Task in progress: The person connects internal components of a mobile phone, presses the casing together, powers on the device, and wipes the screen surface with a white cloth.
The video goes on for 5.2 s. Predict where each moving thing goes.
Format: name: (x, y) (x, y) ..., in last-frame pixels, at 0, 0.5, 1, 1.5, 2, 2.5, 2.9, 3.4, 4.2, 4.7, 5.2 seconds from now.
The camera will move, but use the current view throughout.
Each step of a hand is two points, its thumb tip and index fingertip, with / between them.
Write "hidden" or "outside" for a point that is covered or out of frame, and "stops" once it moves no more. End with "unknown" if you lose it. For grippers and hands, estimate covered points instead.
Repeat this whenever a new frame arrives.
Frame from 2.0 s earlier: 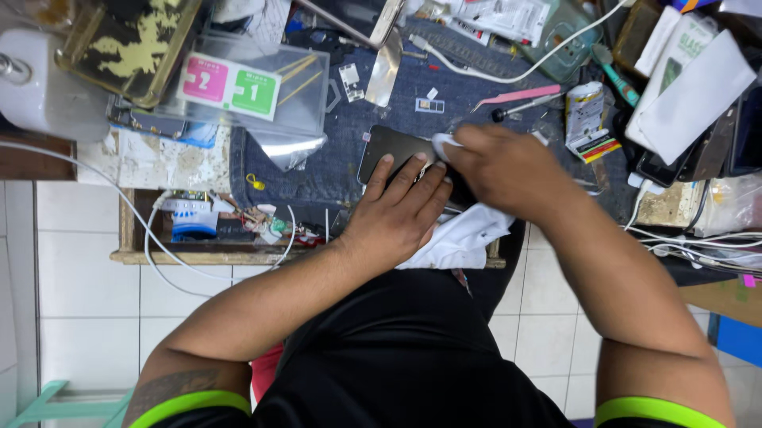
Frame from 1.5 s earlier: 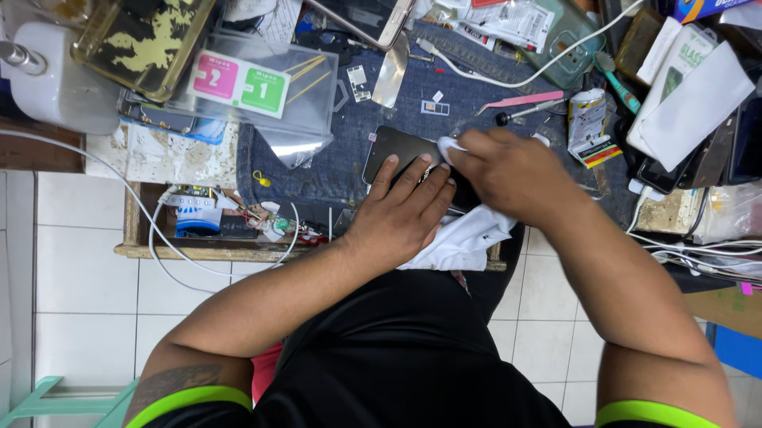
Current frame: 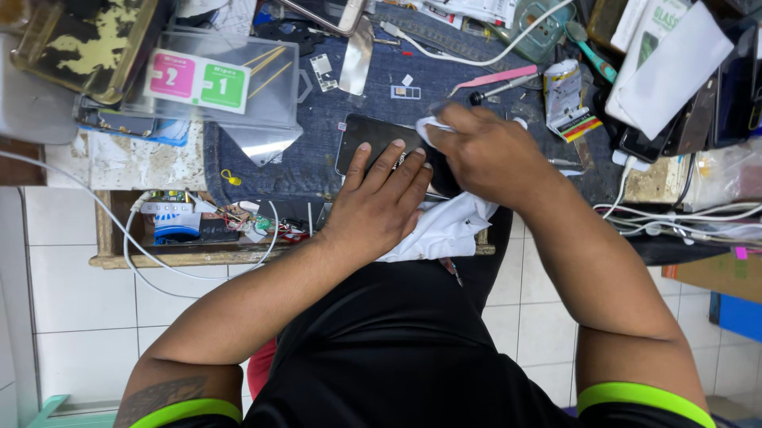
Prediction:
white cloth: (445, 226) (447, 229) (445, 239) (465, 216) (501, 252) (476, 240) (459, 241) (436, 239) (427, 238) stops
silver screwdriver with red cap: hidden (567, 168) (567, 168) (567, 168) (567, 168) (547, 170) (545, 118) (511, 138) stops
left hand: (417, 212)/(426, 169) (419, 217)/(430, 165) (418, 216)/(434, 165) (419, 213)/(433, 159) (477, 198)/(485, 180) (532, 153)/(540, 143) (521, 98)/(535, 88) (413, 182)/(440, 158) stops
right hand: (453, 148)/(433, 130) (481, 168)/(464, 141) (480, 177)/(466, 150) (522, 126)/(515, 105) (588, 268)/(583, 253) (573, 246)/(575, 230) (551, 218)/(543, 194) (491, 164)/(480, 138) (470, 170)/(462, 147) (471, 185)/(463, 165) (473, 169)/(464, 144)

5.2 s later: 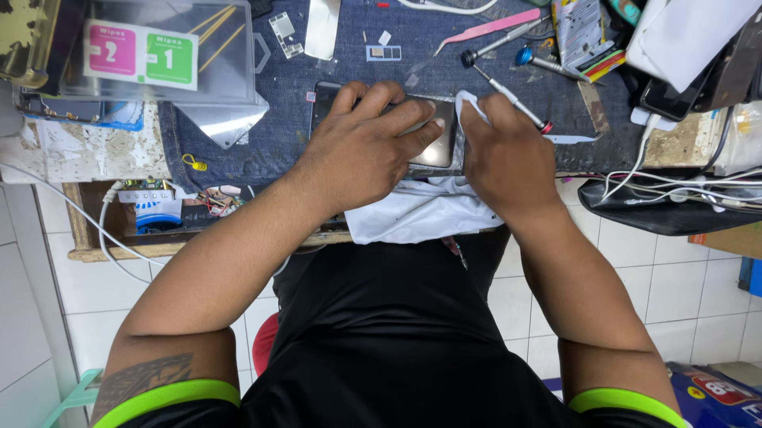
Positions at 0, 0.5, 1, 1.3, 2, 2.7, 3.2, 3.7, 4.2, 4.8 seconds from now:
white cloth: (421, 210) (411, 206) (415, 207) (411, 208) (406, 209) (397, 209) (394, 209) (399, 208) (403, 206) (395, 207)
left hand: (405, 157)/(439, 125) (403, 157)/(437, 120) (403, 159)/(433, 124) (407, 156)/(434, 123) (404, 156)/(433, 124) (414, 146)/(434, 133) (419, 145)/(435, 127) (416, 142)/(433, 127) (410, 143)/(430, 124) (408, 148)/(430, 117)
right hand: (471, 133)/(461, 106) (466, 176)/(452, 148) (474, 151)/(457, 117) (467, 151)/(454, 117) (465, 192)/(451, 166) (450, 189)/(424, 166) (452, 191)/(421, 169) (464, 191)/(430, 168) (471, 196)/(440, 171) (458, 191)/(433, 172)

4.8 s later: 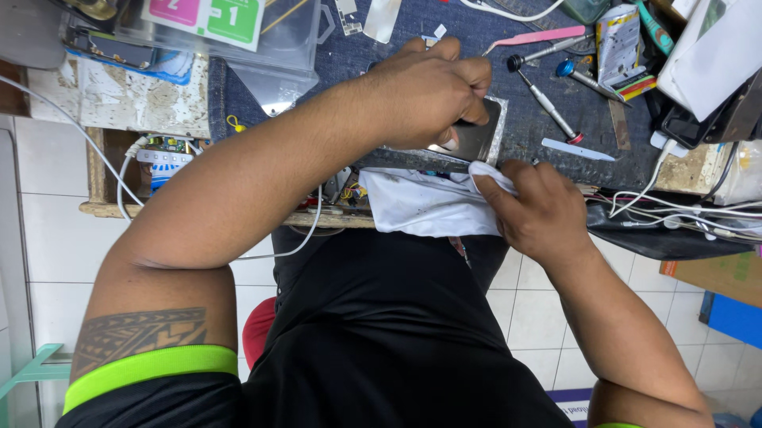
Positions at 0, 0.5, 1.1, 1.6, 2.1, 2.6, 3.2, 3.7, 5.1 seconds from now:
white cloth: (431, 202) (419, 202) (423, 197) (422, 199) (419, 203) (415, 198) (422, 199) stops
left hand: (453, 146)/(478, 121) (450, 141)/(485, 86) (453, 139)/(484, 79) (460, 137)/(481, 83) (458, 130)/(475, 87) (461, 135)/(494, 86) (460, 135)/(462, 76) (463, 141)/(460, 69) (451, 140)/(465, 54)
right hand: (494, 194)/(474, 172) (468, 184)/(438, 158) (482, 187)/(452, 158) (480, 204)/(453, 173) (475, 182)/(456, 160) (460, 177)/(430, 153) (480, 185)/(448, 157) (474, 182)/(446, 158) (472, 184)/(445, 159)

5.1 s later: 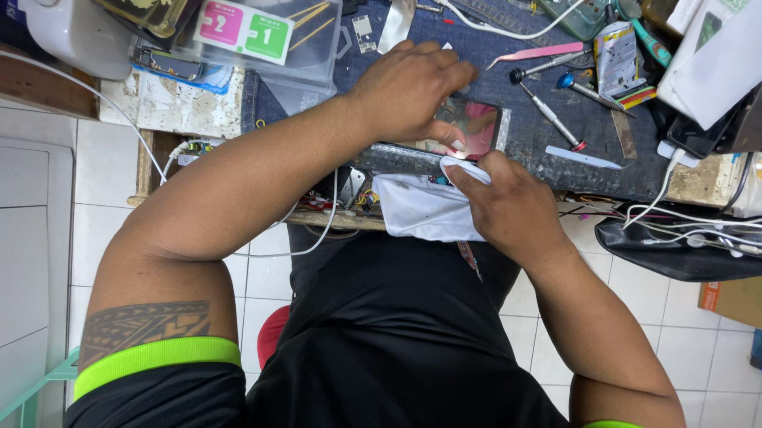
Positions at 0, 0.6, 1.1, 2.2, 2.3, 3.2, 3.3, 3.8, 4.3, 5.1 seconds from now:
black Samsung smartphone: (435, 121) (435, 122) (438, 120) (474, 126) (462, 126) (441, 150) (443, 148) (445, 120) (458, 136) (460, 134)
left hand: (454, 152)/(466, 77) (455, 153)/(459, 73) (461, 148)/(451, 79) (471, 136)/(490, 105) (446, 139)/(463, 112) (428, 158)/(424, 150) (432, 158)/(426, 149) (441, 121)/(434, 86) (443, 148)/(437, 129) (448, 144)/(441, 125)
right hand: (473, 192)/(447, 168) (477, 193)/(447, 168) (476, 191)/(454, 169) (495, 186)/(481, 156) (494, 196)/(477, 172) (481, 222)/(461, 199) (482, 221)/(460, 199) (486, 218)/(467, 194) stops

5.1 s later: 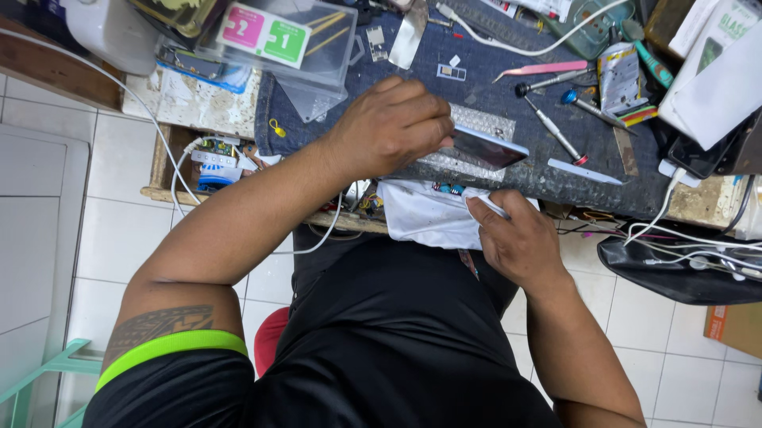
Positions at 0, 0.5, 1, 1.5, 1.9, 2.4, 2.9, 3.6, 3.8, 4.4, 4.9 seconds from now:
black Samsung smartphone: (462, 139) (461, 137) (461, 137) (461, 137) (461, 137) (447, 134) (451, 149) (453, 147) stops
white cloth: (430, 215) (429, 214) (430, 214) (428, 215) (428, 214) (444, 219) (448, 221) (448, 218) (439, 217) (440, 217) (434, 214)
left hand: (451, 148)/(444, 130) (446, 147)/(447, 126) (451, 147)/(443, 129) (449, 143)/(446, 124) (450, 146)/(444, 126) (446, 124)/(444, 104) (470, 164)/(495, 146) (471, 164)/(495, 144) (475, 165)/(498, 145) (474, 164)/(496, 145) (478, 161)/(500, 141)
right hand: (489, 220)/(469, 196) (486, 221)/(469, 197) (489, 222)/(469, 198) (485, 222)/(466, 198) (486, 220)/(467, 198) (509, 207)/(490, 187) (510, 207)/(479, 182) (511, 214)/(482, 181) (492, 209)/(463, 183) (496, 207)/(468, 178) (483, 200)/(452, 179)

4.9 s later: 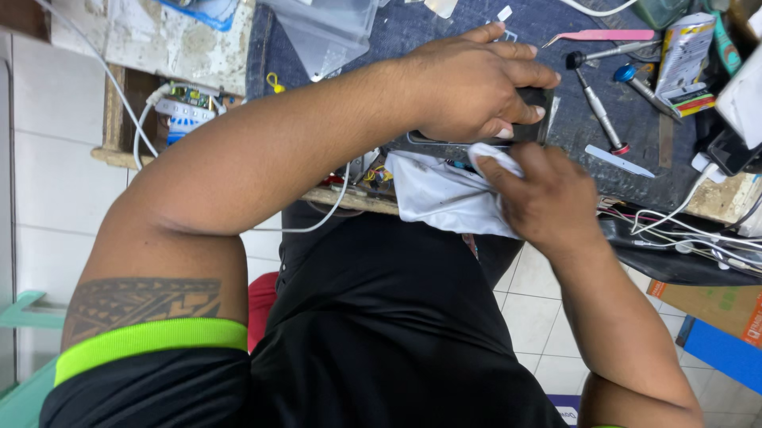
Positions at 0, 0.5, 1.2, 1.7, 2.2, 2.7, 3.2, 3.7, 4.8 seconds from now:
white cloth: (448, 194) (436, 191) (452, 196) (445, 193) (417, 192) (416, 189) (414, 188) (433, 190) (401, 188)
right hand: (505, 183)/(475, 157) (485, 172)/(457, 147) (517, 188)/(485, 154) (500, 196)/(476, 156) (453, 182)/(428, 144) (450, 184)/(430, 142) (449, 183)/(431, 142) (481, 184)/(455, 146) (433, 168)/(418, 116)

